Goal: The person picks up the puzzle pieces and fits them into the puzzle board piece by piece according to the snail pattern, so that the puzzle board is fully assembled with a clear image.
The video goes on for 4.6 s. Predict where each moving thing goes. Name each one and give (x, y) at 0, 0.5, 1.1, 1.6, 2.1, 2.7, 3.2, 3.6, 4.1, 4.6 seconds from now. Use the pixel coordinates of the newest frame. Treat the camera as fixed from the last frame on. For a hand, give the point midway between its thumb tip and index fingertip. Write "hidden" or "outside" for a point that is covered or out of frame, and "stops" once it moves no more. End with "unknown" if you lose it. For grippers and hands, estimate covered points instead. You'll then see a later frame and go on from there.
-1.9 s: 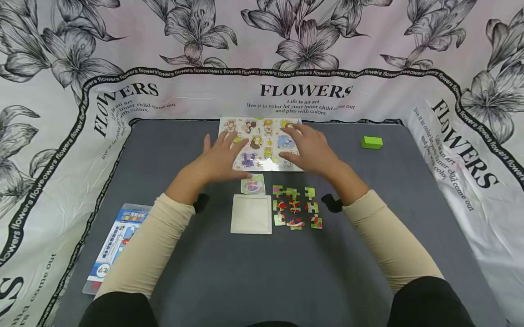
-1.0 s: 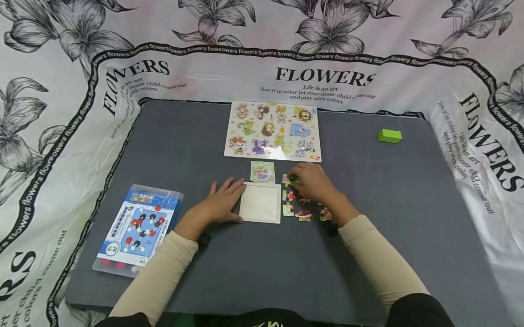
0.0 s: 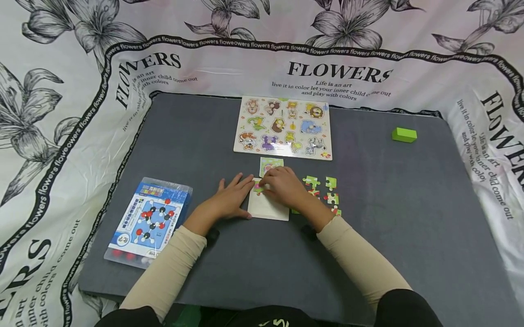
green edge puzzle piece: (311, 182) (311, 182) (311, 182) (311, 182) (312, 182) (312, 182) (309, 177) (276, 183) (269, 187) (271, 188)
right hand: (265, 189) (266, 191) (262, 192) (262, 193) (300, 180) (318, 183) (314, 180) (280, 187) (274, 190) (275, 189)

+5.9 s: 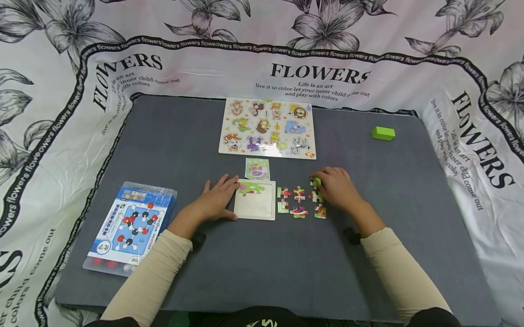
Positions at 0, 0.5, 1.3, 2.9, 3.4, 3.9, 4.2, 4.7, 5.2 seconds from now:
green corner puzzle piece: (315, 182) (291, 181) (267, 189) stops
green and red edge puzzle piece: (283, 193) (283, 193) hidden hidden (280, 190) (251, 196) (246, 197) stops
right hand: (318, 181) (294, 181) (271, 191) unknown

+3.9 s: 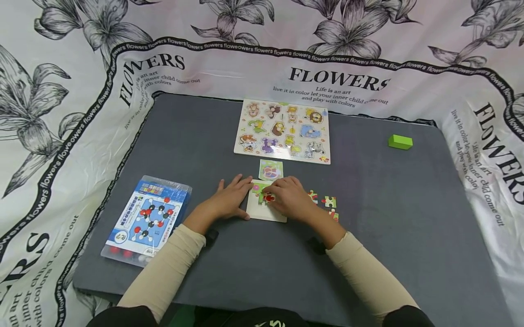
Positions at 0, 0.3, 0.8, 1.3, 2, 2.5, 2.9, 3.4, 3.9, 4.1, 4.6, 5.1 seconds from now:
red and pink center puzzle piece: (313, 195) (313, 195) (313, 195) (313, 195) (313, 195) (312, 198) (313, 198) (309, 196) (282, 198) (274, 199) (270, 199) (269, 199)
right hand: (271, 198) (263, 199) (262, 200) (264, 199) (307, 196) (316, 200) (316, 200) (312, 197) (286, 199) (277, 201) stops

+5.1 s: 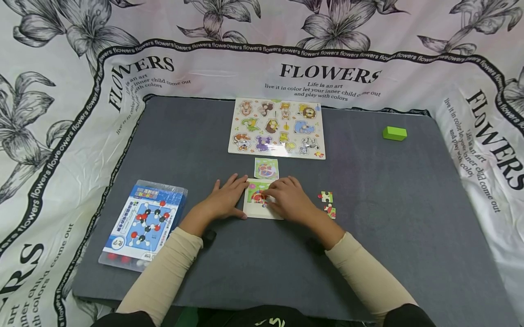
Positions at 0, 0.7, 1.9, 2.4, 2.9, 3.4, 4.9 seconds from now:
green and cream edge puzzle piece: hidden hidden (325, 196) (313, 194) (281, 198) (275, 198) (274, 199)
right hand: (269, 199) (306, 193) (331, 197) (319, 195) (287, 199) (280, 200) (297, 207)

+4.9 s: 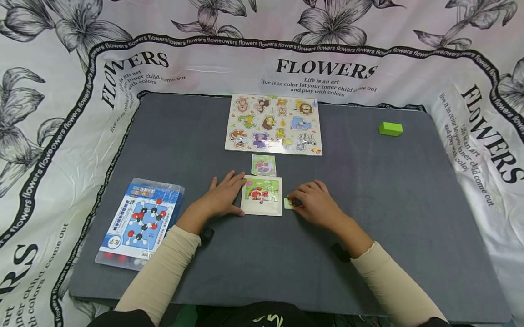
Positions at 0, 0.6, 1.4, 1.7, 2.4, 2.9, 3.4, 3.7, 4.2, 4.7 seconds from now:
pale green corner puzzle piece: (289, 203) (277, 199) (250, 204) stops
red striped edge puzzle piece: (306, 208) (306, 208) (306, 208) (306, 208) (306, 208) (305, 207) (303, 207) (303, 207) (302, 206) (278, 202)
right hand: (295, 204) (284, 200) (256, 204) (255, 205) (260, 203) (295, 201) (308, 206) (308, 207) (307, 206) (284, 204)

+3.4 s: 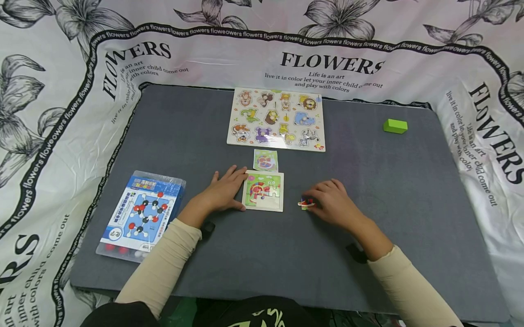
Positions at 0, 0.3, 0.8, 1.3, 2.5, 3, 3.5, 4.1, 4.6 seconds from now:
red striped edge puzzle piece: (305, 203) (306, 204) (304, 202) (280, 198) (263, 200) stops
right hand: (310, 203) (310, 204) (309, 203) (286, 200) (266, 201) (290, 197) (314, 199) (329, 200) (325, 200)

